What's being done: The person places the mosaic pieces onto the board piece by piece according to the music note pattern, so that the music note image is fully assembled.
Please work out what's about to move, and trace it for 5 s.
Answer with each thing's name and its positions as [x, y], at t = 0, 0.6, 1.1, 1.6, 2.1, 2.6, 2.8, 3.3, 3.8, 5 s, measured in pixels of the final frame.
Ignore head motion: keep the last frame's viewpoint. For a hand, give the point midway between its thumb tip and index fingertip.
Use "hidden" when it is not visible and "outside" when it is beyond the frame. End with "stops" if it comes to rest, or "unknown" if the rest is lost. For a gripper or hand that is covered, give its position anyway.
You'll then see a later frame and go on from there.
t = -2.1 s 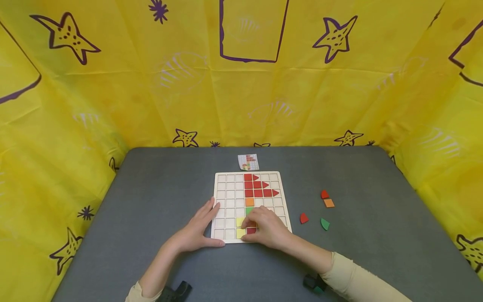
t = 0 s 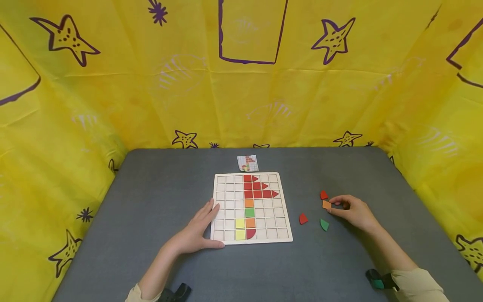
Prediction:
orange square tile: [327, 205] [299, 204] [263, 213] [237, 221] [229, 223] stops
green quarter-circle tile: [325, 225] [325, 225] [325, 225] [325, 225] [325, 225] [325, 225] [325, 225] [324, 224] [324, 224] [276, 216]
right hand: [328, 208] [300, 208] [262, 215] [235, 225] [229, 227] [238, 224] [255, 223] [297, 222] [323, 227] [275, 221]

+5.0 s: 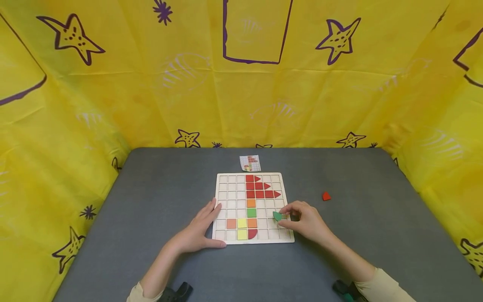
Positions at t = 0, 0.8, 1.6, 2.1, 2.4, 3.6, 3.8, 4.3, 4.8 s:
green quarter-circle tile: [278, 216] [237, 232] [232, 233] stops
red quarter-circle tile: [305, 220] [305, 220] [305, 220] [305, 220] [305, 220] [304, 219] [304, 218] [301, 213] [271, 205]
right hand: [277, 221] [236, 236] [229, 237] [236, 234] [267, 220] [306, 222] [306, 222] [302, 217] [271, 209]

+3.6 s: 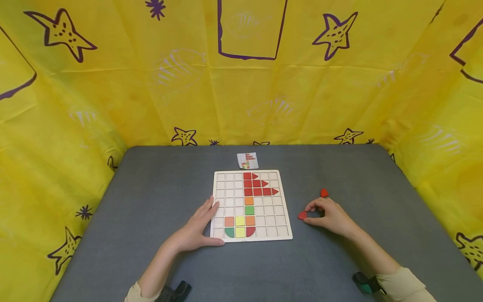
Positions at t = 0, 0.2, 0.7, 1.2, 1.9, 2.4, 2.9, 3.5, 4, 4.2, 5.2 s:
red quarter-circle tile: [302, 216] [302, 215] [299, 210] [268, 203] [232, 212] stops
right hand: [304, 219] [304, 219] [299, 214] [269, 207] [231, 213] [229, 213] [227, 214] [249, 201] [306, 196] [320, 195] [319, 199]

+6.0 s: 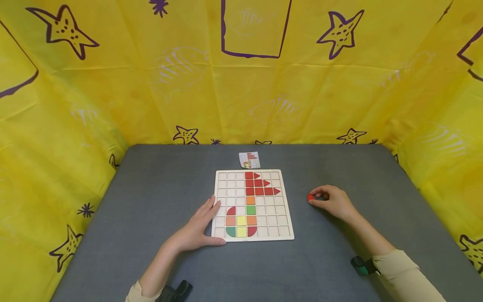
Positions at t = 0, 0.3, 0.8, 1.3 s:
red quarter-circle tile: [310, 197] [299, 197] [262, 200] [242, 209]
right hand: [309, 199] [296, 199] [258, 204] [238, 213]

